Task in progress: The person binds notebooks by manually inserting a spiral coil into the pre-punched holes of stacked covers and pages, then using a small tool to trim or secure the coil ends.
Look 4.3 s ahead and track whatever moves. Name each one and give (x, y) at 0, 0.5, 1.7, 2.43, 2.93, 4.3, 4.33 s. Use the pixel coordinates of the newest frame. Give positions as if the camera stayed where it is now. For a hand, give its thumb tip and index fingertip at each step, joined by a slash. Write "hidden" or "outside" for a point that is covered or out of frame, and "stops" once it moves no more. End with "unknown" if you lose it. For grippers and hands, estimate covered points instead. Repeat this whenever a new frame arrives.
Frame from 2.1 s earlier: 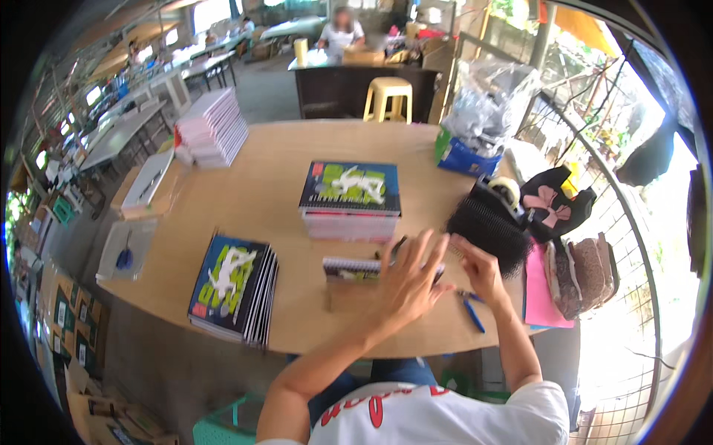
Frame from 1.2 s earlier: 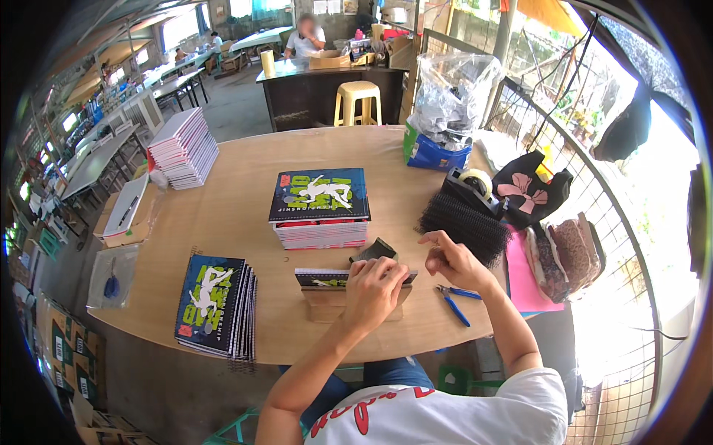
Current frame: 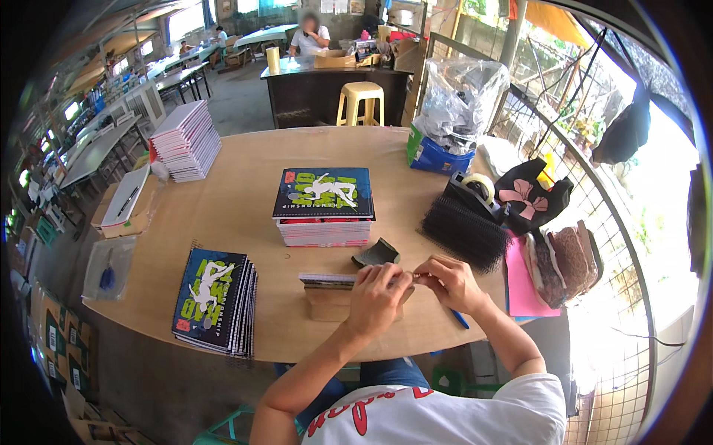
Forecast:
blue badminton notebook: (350, 280) (348, 283) (359, 278) (366, 281) (370, 278) stops
black spiral coil: (451, 280) (448, 289) (432, 278) (406, 284) (391, 272) (379, 269) (379, 269)
dark green rubber pad: (377, 255) (377, 255) (417, 253) (409, 258) (383, 250) (364, 245) (362, 249)
wooden notebook holder: (343, 301) (343, 301) (365, 300) (367, 301) (365, 305) (355, 303) (355, 303)
left hand: (406, 287)/(409, 279) (401, 292)/(409, 281) (388, 284)/(383, 272) (365, 276)/(342, 263) (367, 275)/(340, 259) (329, 261)/(309, 244) (330, 262)/(310, 244)
right hand: (417, 285)/(421, 274) (416, 291)/(415, 280) (422, 267)/(411, 250) (405, 266)/(392, 254) (386, 258)/(378, 252) (363, 249)/(358, 250) (364, 251)/(359, 249)

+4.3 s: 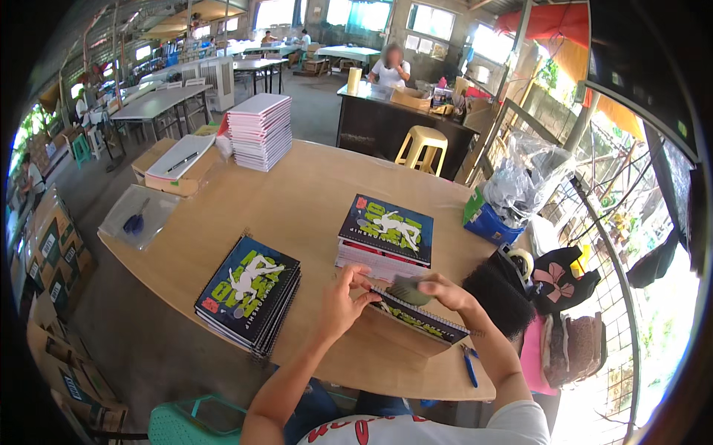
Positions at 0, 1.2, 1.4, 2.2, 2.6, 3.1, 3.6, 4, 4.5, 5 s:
blue badminton notebook: (414, 317) (417, 314) (416, 314) (385, 262) (250, 291) (244, 287) stops
blue badminton notebook: (388, 229) (388, 229) (388, 229) (388, 229) (388, 229) (388, 229) (426, 212) (387, 262) (393, 304) (402, 309)
black spiral coil: (421, 311) (432, 312) (428, 311) (415, 213) (227, 254) (220, 266) stops
dark green rubber pad: (410, 289) hidden hidden (437, 299) stops
blue-handled pliers: (470, 362) (405, 258) (402, 252) (490, 326) (464, 347) (479, 353) stops
left hand: (380, 292)/(368, 271) (388, 295)/(381, 266) (387, 295)/(378, 263) (334, 261)/(355, 236) (217, 271)/(216, 255) (330, 230)/(311, 214) (397, 185)/(406, 169) (346, 268)/(333, 243) (356, 310)/(338, 283) (398, 327)/(359, 290)
right hand: (412, 291)/(404, 288) (409, 282)/(402, 270) (401, 280)/(396, 275) (485, 328)/(494, 316) (462, 352)/(472, 338) (434, 340)/(464, 305) (459, 244)/(470, 191) (424, 271)/(426, 268) (423, 314)/(428, 304) (468, 310)/(475, 304)

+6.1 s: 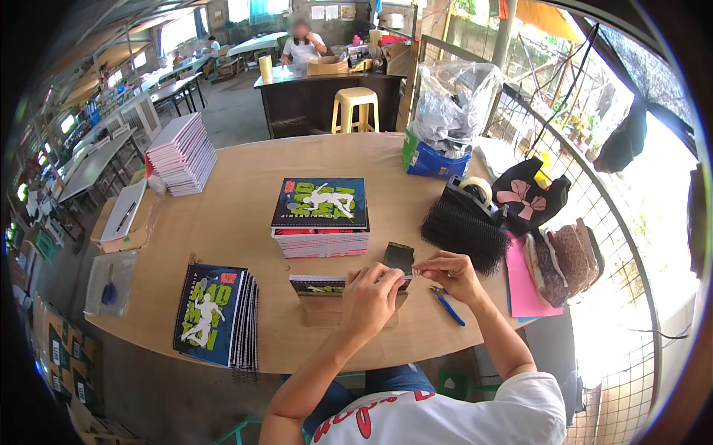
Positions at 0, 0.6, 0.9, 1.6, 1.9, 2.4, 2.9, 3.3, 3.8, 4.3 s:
black spiral coil: (448, 265) (441, 266) (443, 273) (443, 270) (444, 274) (438, 274) (433, 284) (438, 288) (441, 289) (440, 271)
dark green rubber pad: (398, 257) (398, 257) (398, 257) (398, 257) (398, 257) (398, 257) (398, 257) (398, 257) (395, 251) (422, 253)
left hand: (401, 282)/(401, 275) (396, 306)/(403, 299) (397, 302)/(404, 296) (398, 296)/(403, 292) (397, 305)/(402, 299) (401, 279)/(401, 274) (401, 289)/(401, 280) (409, 291)/(408, 275) (422, 288)/(413, 283) (395, 286)/(390, 277)
right hand: (423, 274)/(415, 265) (419, 289)/(411, 283) (420, 292)/(415, 287) (421, 289)/(415, 282) (418, 298)/(416, 291) (416, 282)/(410, 268) (412, 287)/(413, 274) (416, 292)/(411, 274) (403, 277)/(387, 252) (439, 267)/(418, 260)

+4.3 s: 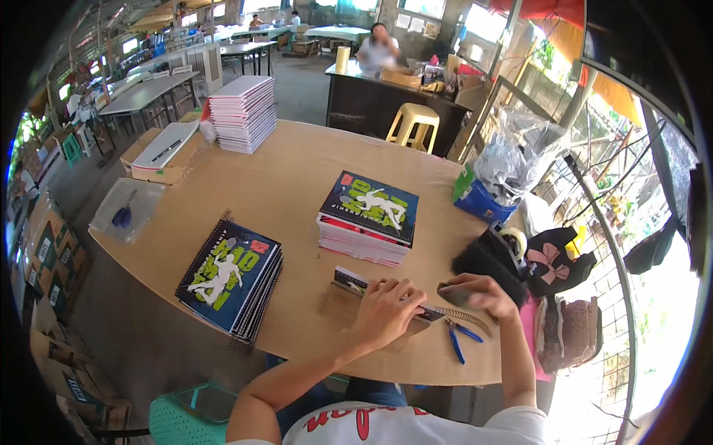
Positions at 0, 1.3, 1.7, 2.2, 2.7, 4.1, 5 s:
blue badminton notebook: (385, 297) (396, 313) (400, 310) (397, 317) stops
black spiral coil: (466, 317) (466, 338) (457, 323) (439, 326) (412, 315) (409, 313) (399, 320)
dark green rubber pad: (457, 295) (444, 298) (433, 291) (432, 290) (406, 289) stops
blue-handled pliers: (459, 335) (459, 335) (459, 335) (459, 335) (459, 335) (501, 314) (372, 252)
wooden notebook holder: (365, 314) (390, 341) (382, 337) stops
left hand: (422, 318)/(420, 307) (409, 310)/(403, 299) (403, 308)/(391, 292) (379, 295)/(370, 282) (369, 289)/(364, 278) (364, 288)/(357, 271) (366, 286)/(351, 257)
right hand: (468, 313)/(448, 300) (441, 308)/(429, 301) (428, 304)/(425, 295) (428, 289)/(409, 294) (411, 285)/(403, 279) (485, 314)/(501, 298) (382, 275)/(373, 265)

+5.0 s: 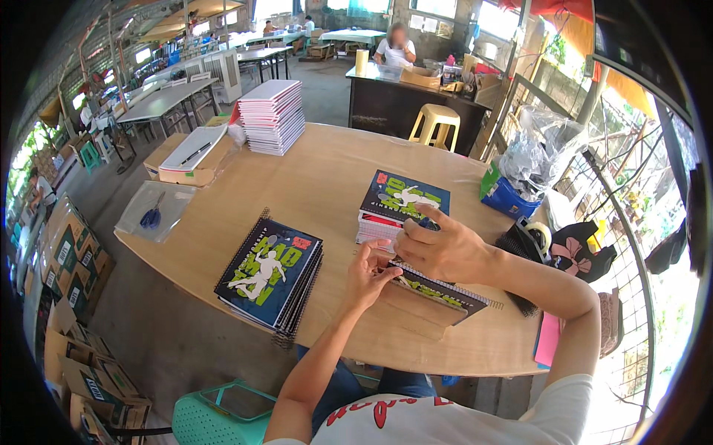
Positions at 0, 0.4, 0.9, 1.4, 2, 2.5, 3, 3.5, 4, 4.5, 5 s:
blue badminton notebook: (435, 291) (428, 286) (429, 252) (276, 270) (267, 262) stops
blue badminton notebook: (407, 198) (407, 198) (407, 198) (407, 198) (407, 203) (435, 184) (411, 234) (380, 243) (389, 254) (428, 287) (418, 286)
black spiral coil: (239, 251) (239, 251) (239, 251) (306, 284) (299, 281) stops
black spiral coil: (448, 287) (434, 283) (464, 258) (232, 252) (240, 250) (240, 250) (240, 250) (240, 250) (240, 250) hidden hidden
blue-handled pliers: (419, 229) (453, 250) (486, 321) (487, 322) (496, 327) stops
left hand: (401, 269)/(387, 243) (402, 271)/(384, 246) (371, 179)/(375, 181) (317, 224)/(314, 226) (362, 200)/(350, 198) (403, 158)/(402, 147) (366, 234)/(353, 211) (345, 237)/(331, 225) (349, 253)/(334, 239) (391, 293)/(374, 260) (393, 261)/(367, 238)
right hand: (420, 256)/(412, 247) (454, 265)/(458, 246) (481, 328)/(493, 316) (483, 328)/(494, 315) (450, 316)/(478, 284) (484, 254)/(510, 206) (443, 242)/(447, 235) (415, 254)/(419, 244) (425, 268)/(428, 261) (455, 311)/(465, 292) (484, 287)/(487, 281)

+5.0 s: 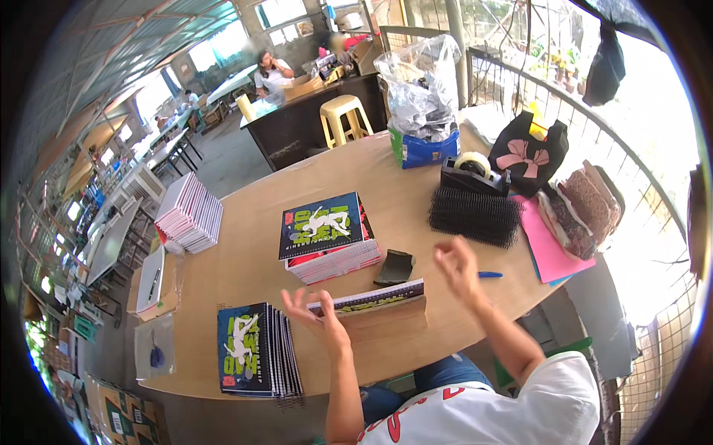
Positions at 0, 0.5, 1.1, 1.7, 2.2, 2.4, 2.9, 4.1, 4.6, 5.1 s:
black spiral coil: hidden (468, 238) (468, 281) (462, 281) (458, 278) (463, 288) (462, 277) (454, 288) (456, 281) (471, 291)
dark green rubber pad: (394, 267) (394, 267) (394, 267) (394, 267) (394, 267) (394, 267) (394, 267) (394, 267) (396, 267) (430, 264)
left hand: (329, 293)/(297, 286) (409, 291)/(410, 280) (410, 314)/(418, 305) (411, 305)/(415, 297) (412, 298)/(413, 291) (410, 306)/(415, 297) (412, 303)/(414, 295) (414, 293)/(414, 285) (430, 290)/(421, 280) (420, 295)/(413, 282)
right hand: (445, 252)/(445, 245) (456, 235)/(456, 227) (448, 293)/(435, 288) (438, 300)/(429, 295) (430, 292)/(423, 283) (436, 294)/(430, 286) (435, 304)/(430, 295) (426, 292)/(423, 284) (400, 278)/(392, 253) (432, 262)/(426, 259)

